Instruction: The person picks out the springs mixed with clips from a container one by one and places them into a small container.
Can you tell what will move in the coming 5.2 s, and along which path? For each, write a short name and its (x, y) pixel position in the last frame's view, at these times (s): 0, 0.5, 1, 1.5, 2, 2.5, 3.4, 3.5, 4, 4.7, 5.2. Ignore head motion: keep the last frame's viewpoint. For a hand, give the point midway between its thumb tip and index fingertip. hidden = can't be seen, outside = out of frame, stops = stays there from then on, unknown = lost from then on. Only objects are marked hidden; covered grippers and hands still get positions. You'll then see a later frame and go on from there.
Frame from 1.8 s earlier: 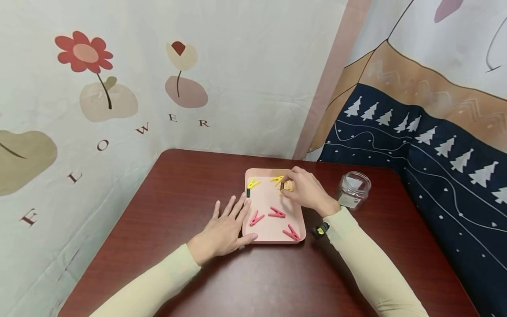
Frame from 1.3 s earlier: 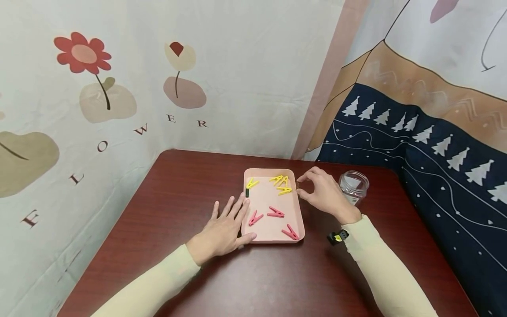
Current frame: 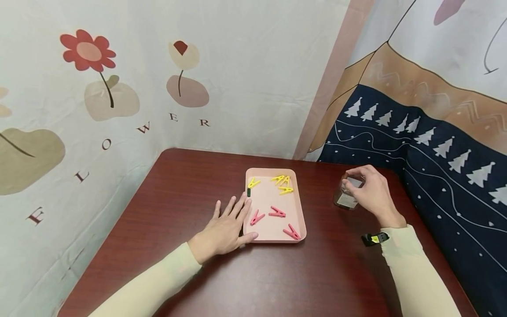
right hand: (339, 178) (350, 179) (351, 179) (351, 177) (350, 178) (351, 179) (335, 180) (331, 180) (303, 181) (272, 183) (254, 188)

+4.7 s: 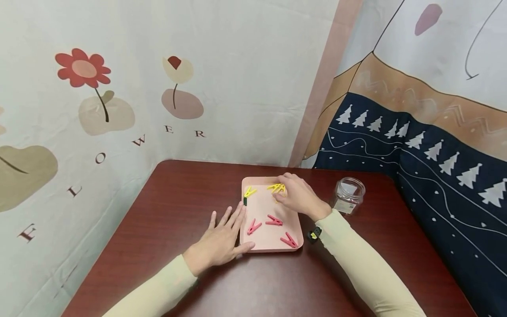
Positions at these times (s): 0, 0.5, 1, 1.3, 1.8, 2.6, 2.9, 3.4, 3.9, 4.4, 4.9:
small dark green spring: (246, 201) (246, 201) (246, 201) (246, 202) (246, 202) (250, 200) (257, 198) (272, 196) (290, 193) (309, 187) (328, 183)
right hand: (267, 190) (250, 196) (242, 202) (241, 201) (240, 203) (245, 201) (251, 199) (267, 199) (285, 196) (303, 190) (323, 184)

